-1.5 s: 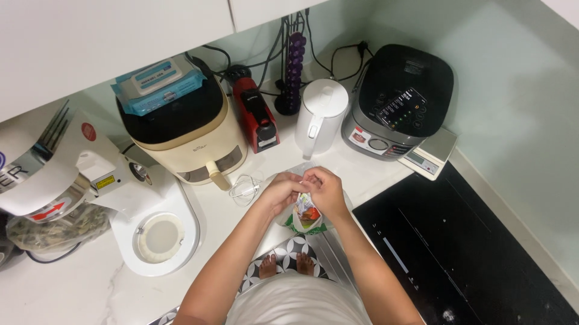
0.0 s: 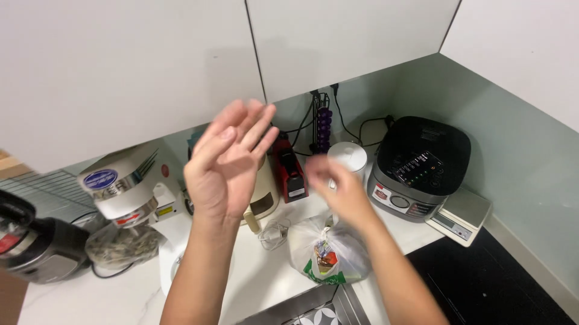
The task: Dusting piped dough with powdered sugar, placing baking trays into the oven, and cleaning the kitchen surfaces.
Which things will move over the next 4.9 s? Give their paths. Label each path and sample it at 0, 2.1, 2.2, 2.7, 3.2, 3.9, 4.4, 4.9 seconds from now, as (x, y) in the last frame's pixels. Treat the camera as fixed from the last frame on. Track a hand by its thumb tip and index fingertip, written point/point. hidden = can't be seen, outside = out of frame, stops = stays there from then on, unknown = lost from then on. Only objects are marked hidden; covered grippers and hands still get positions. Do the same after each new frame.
white plastic bag with green print: (327, 252) (349, 254) (349, 256) (319, 117) outside outside hidden hidden
white cabinet door, right-hinged: (348, 41) (559, 71) (560, 70) (556, 45) outside (497, 52) (354, 68) hidden
white cabinet door, left-hinged: (125, 72) (125, 72) (125, 72) (125, 72) (125, 72) (125, 72) outside hidden
left hand: (229, 133)/(239, 108) (344, 261)/(328, 254) (344, 258)/(326, 253) (246, 17)/(257, 28) outside (283, 26)/(282, 33) outside (324, 305)/(324, 299)
right hand: (312, 181)/(312, 170) outside outside outside outside (464, 145)/(483, 139) (295, 274)/(291, 260) outside

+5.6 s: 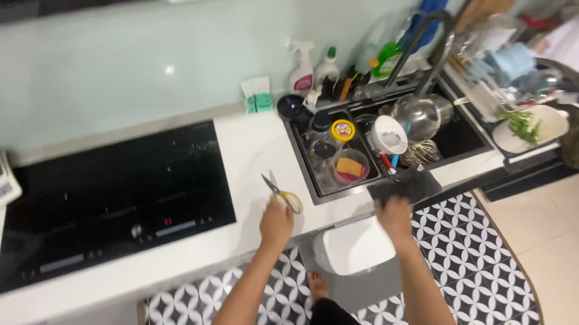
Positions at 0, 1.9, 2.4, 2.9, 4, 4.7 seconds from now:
gold-handled scissors: (283, 195) hidden (327, 218) (337, 217) (329, 213) (332, 229)
dark cleaning cloth: (404, 187) outside (190, 153) (183, 176) (30, 251) (309, 164)
left hand: (289, 211)/(274, 204) (10, 234)/outside (180, 147)/(167, 139) (132, 183)/(139, 187) (15, 245)/(7, 253) (306, 154)/(303, 152)

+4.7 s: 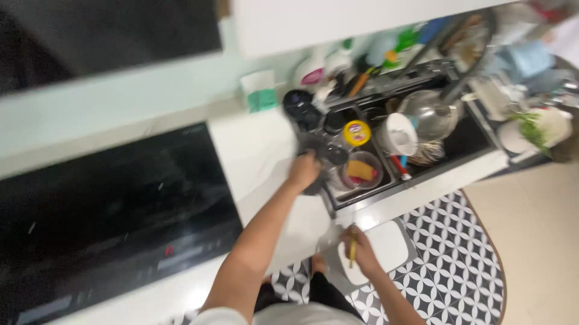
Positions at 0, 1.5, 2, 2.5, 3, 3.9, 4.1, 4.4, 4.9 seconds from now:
gold-handled scissors: (352, 247) (476, 223) (427, 189) (333, 86) (329, 91) stops
dark cleaning cloth: (311, 162) (405, 203) (364, 203) (364, 197) stops
small metal sieve: (401, 138) (401, 138) (401, 138) (401, 138) (401, 138) (401, 138) (401, 138) (423, 131) (454, 122)
yellow sponge: (359, 170) (359, 170) (359, 170) (359, 170) (359, 170) (354, 169) (351, 171) (346, 173) (344, 175)
left hand: (317, 161)/(313, 157) (438, 200)/(436, 196) (416, 200)/(398, 182) (361, 76)/(355, 80) (353, 86)/(347, 81) (389, 166)/(387, 169) (371, 174)/(368, 168) (368, 174)/(364, 170) (374, 165)/(357, 162)
right hand: (345, 239)/(344, 236) (505, 229)/(508, 219) (454, 180)/(441, 183) (446, 162)/(434, 165) (487, 172)/(479, 176) (427, 151)/(414, 140) (429, 150)/(417, 138) (438, 148)/(432, 136) (452, 132)/(446, 126)

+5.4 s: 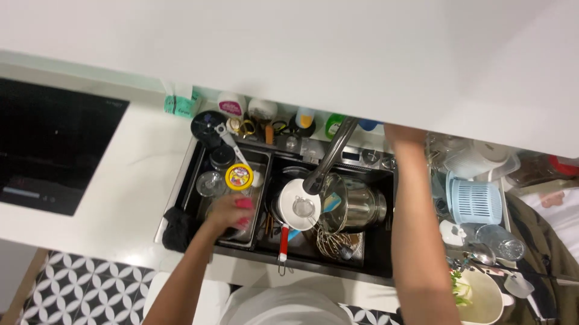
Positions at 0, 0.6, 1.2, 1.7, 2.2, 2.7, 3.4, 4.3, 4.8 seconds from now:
pink scrubbing cloth: (243, 210) (384, 136) (373, 124) (374, 119) (337, 192) (307, 201) (306, 193) (296, 190) (290, 188)
small metal sieve: (303, 209) (303, 209) (303, 209) (303, 209) (303, 209) hidden hidden hidden (304, 192)
left hand: (253, 214)/(251, 207) (381, 120)/(388, 121) (361, 98)/(369, 96) (362, 97)/(369, 97) (338, 178)/(341, 178) (309, 187)/(313, 186) (312, 178)/(315, 175) (325, 173)/(320, 161) (289, 176)/(289, 181)
right hand: (387, 102)/(393, 93) (437, 60)/(443, 55) (459, 80)/(463, 79) (408, 65)/(410, 67) (373, 111)/(375, 115) (292, 144)/(291, 147) (358, 156)/(351, 157) (320, 161)/(304, 160) (305, 208)/(307, 192)

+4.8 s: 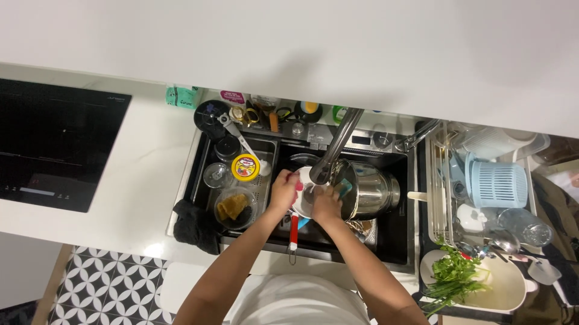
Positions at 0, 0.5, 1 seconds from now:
pink scrubbing cloth: (299, 186) (307, 190) (319, 207)
small metal sieve: (311, 193) (311, 212) (323, 221)
left hand: (296, 174)/(297, 178) (315, 192)/(312, 186) (324, 202)/(326, 197)
right hand: (314, 206)/(316, 189) (310, 212)/(308, 208) (319, 209)/(319, 207)

